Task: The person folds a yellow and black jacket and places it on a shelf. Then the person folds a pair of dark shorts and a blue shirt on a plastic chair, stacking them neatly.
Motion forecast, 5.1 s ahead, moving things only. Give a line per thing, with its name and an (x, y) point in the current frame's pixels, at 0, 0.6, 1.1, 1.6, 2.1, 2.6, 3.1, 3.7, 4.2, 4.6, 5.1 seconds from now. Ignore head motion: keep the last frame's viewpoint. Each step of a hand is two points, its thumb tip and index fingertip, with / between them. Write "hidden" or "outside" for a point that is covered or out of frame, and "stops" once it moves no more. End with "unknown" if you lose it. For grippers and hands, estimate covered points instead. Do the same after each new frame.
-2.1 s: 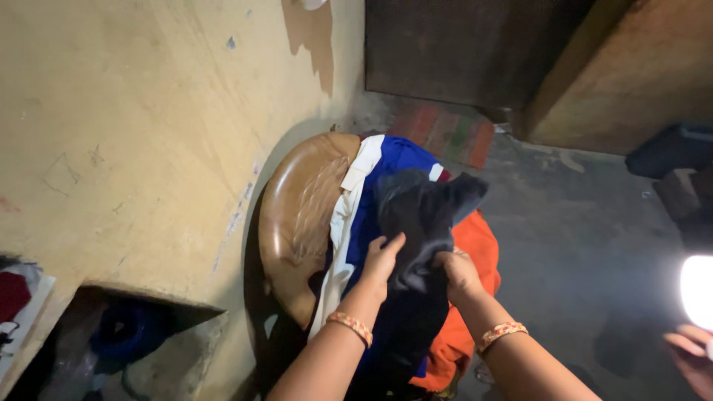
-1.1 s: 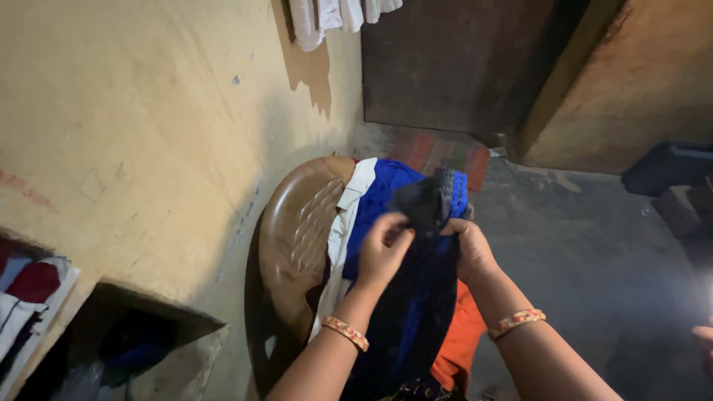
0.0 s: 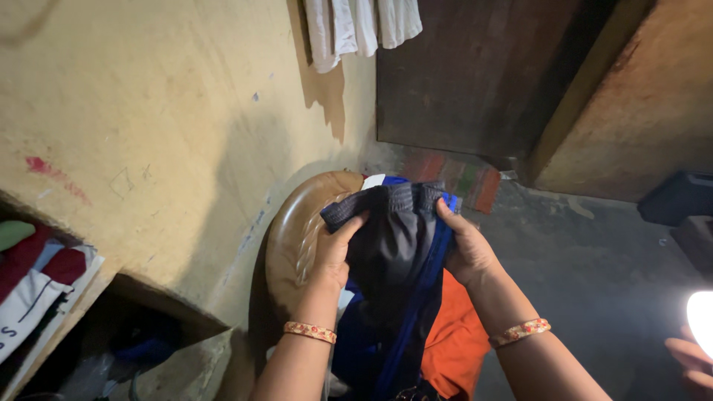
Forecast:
dark track pants with blue stripes: (396, 273) (389, 261) (387, 264) (401, 235) (393, 265) (413, 259) (385, 244) (375, 249) (381, 251) (391, 256) (397, 254)
left hand: (365, 215)/(363, 204) (348, 169)/(329, 170) (329, 148)/(308, 153) (307, 93)/(283, 91) (408, 185)/(397, 175) (416, 183)/(374, 146) (383, 169)/(370, 160) (374, 163)/(357, 157) (340, 154)/(326, 152) (316, 144)/(320, 147) (320, 118)/(320, 121)
right hand: (442, 203)/(426, 204) (481, 182)/(452, 192) (465, 197)/(453, 198) (515, 124)/(511, 120) (424, 179)/(419, 184) (454, 181)/(446, 167) (421, 216)/(429, 196) (398, 241)/(409, 231) (424, 243)/(438, 250) (418, 241)/(422, 238) (443, 234)/(421, 249)

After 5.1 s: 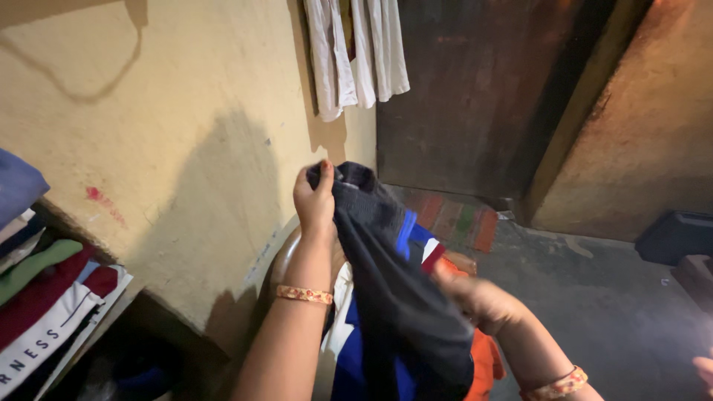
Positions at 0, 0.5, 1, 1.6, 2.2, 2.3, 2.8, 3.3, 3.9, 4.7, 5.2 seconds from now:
dark track pants with blue stripes: (399, 284) (383, 287) (404, 305) (406, 344) (385, 352) (383, 349) (390, 342) (418, 306) (421, 329) (411, 236) (444, 252)
left hand: (328, 161)/(329, 164) (368, 178)/(365, 183) (365, 227)/(396, 222) (373, 268)/(367, 250) (358, 268)/(349, 264) (369, 275)/(358, 263) (357, 252)/(343, 251) (368, 210)/(370, 214) (443, 277)/(432, 222) (426, 117)/(400, 123) (322, 136)/(306, 149)
right hand: (442, 265)/(422, 280) (408, 265)/(418, 229) (429, 269)/(420, 240) (466, 316)/(464, 296) (484, 304)/(487, 294) (461, 318)/(465, 298) (443, 305)/(438, 307) (457, 218)/(450, 220) (447, 279)/(426, 249) (426, 358)/(424, 348) (550, 284)/(542, 289)

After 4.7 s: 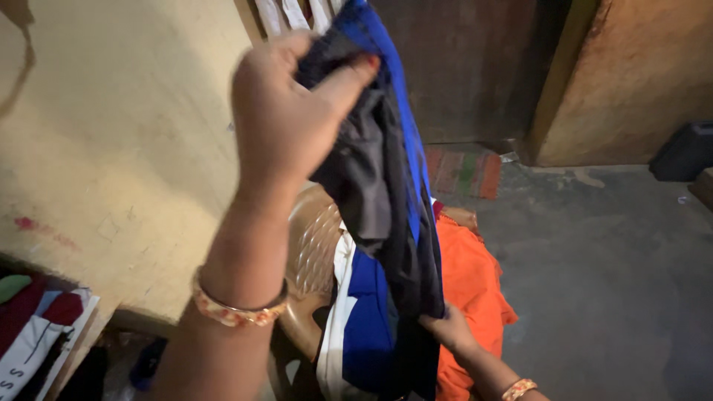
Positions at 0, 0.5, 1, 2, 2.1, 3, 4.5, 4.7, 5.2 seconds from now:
dark track pants with blue stripes: (388, 200) (426, 213) (382, 264) (405, 278) (413, 283) (557, 221) (574, 244) (574, 209) (462, 163)
left hand: (363, 67)/(337, 80) (267, 106)/(254, 124) (326, 179)/(310, 196) (388, 211)/(374, 200) (410, 220)/(401, 202) (547, 131)/(559, 103) (607, 141)/(638, 123) (628, 89)/(645, 63) outside
right hand: (425, 315)/(422, 306) (542, 227)/(535, 233) (436, 276)/(434, 261) (424, 253)/(424, 219) (412, 244)/(414, 208) (631, 151)/(664, 118) (604, 255)/(621, 245) (558, 289)/(571, 267) (514, 293)/(520, 286)

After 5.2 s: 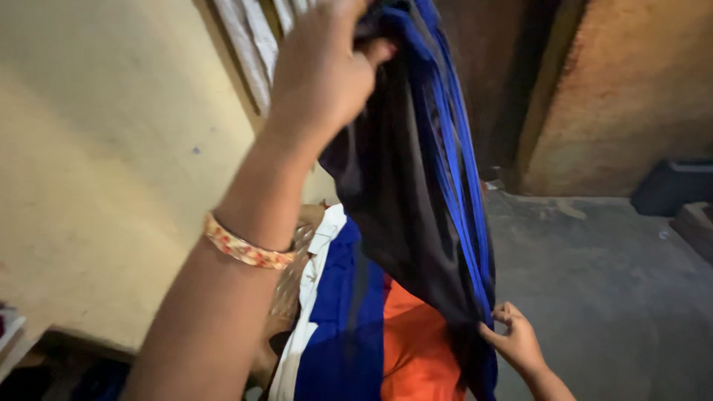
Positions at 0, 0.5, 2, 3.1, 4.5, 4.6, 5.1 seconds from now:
dark track pants with blue stripes: (418, 195) (338, 196) (415, 279) (363, 306) (378, 313) (379, 314) (396, 304)
right hand: (481, 325)/(488, 318) (462, 332)/(461, 336) (434, 238)/(425, 231) (397, 268)/(396, 227) (471, 266)/(458, 260) (480, 258)/(466, 255) (494, 238)/(486, 234)

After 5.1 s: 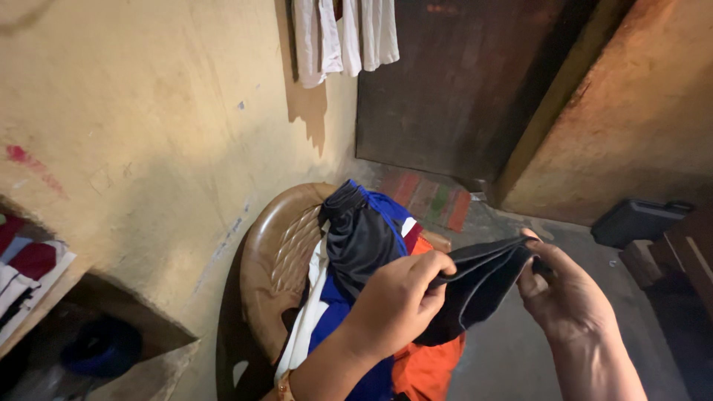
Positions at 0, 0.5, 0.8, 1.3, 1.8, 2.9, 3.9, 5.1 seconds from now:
dark track pants with blue stripes: (446, 292) (373, 256) (440, 231) (431, 224) (436, 251) (483, 226) (434, 287) (368, 287)
left hand: (447, 283)/(443, 272) (474, 264)/(464, 230) (461, 162)/(464, 141) (455, 139)/(453, 104) (465, 183)/(465, 128) (399, 244)/(392, 239) (421, 263)/(429, 271) (374, 336)/(383, 328)
right hand: (538, 245)/(528, 241) (554, 217)/(547, 209) (525, 225)/(536, 176) (530, 165)/(522, 155) (496, 216)/(513, 143) (658, 148)/(662, 136) (506, 268)/(510, 245) (430, 350)/(417, 344)

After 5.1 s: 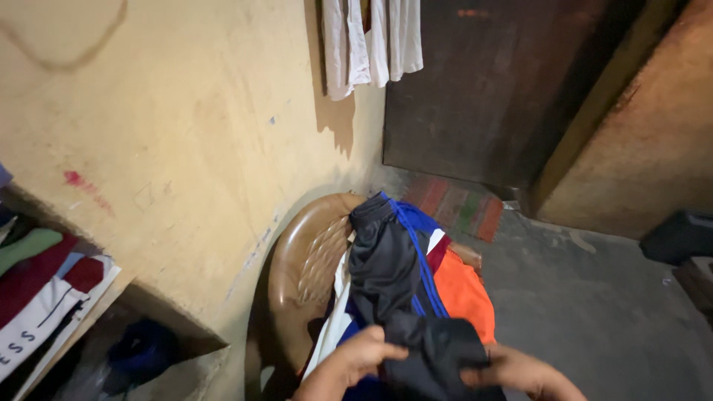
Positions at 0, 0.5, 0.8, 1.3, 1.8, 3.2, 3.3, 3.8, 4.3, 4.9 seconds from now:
dark track pants with blue stripes: (401, 301) (408, 279) (435, 184) (476, 89) (469, 165) (465, 157) (460, 182) (425, 274) (410, 275) (412, 274)
left hand: (407, 353)/(416, 344) (410, 280)/(411, 271) (433, 77)/(420, 71) outside outside (446, 99)/(444, 78) (426, 142)/(423, 127) (380, 309)/(395, 300) (378, 310)/(385, 304) (383, 310)/(404, 283)
right hand: (466, 371)/(452, 362) (453, 270)/(445, 264) (499, 92)/(499, 74) outside outside (522, 112)/(533, 74) (518, 155)/(523, 124) (477, 368)/(470, 339) (447, 351)/(432, 327) (426, 330)/(422, 319)

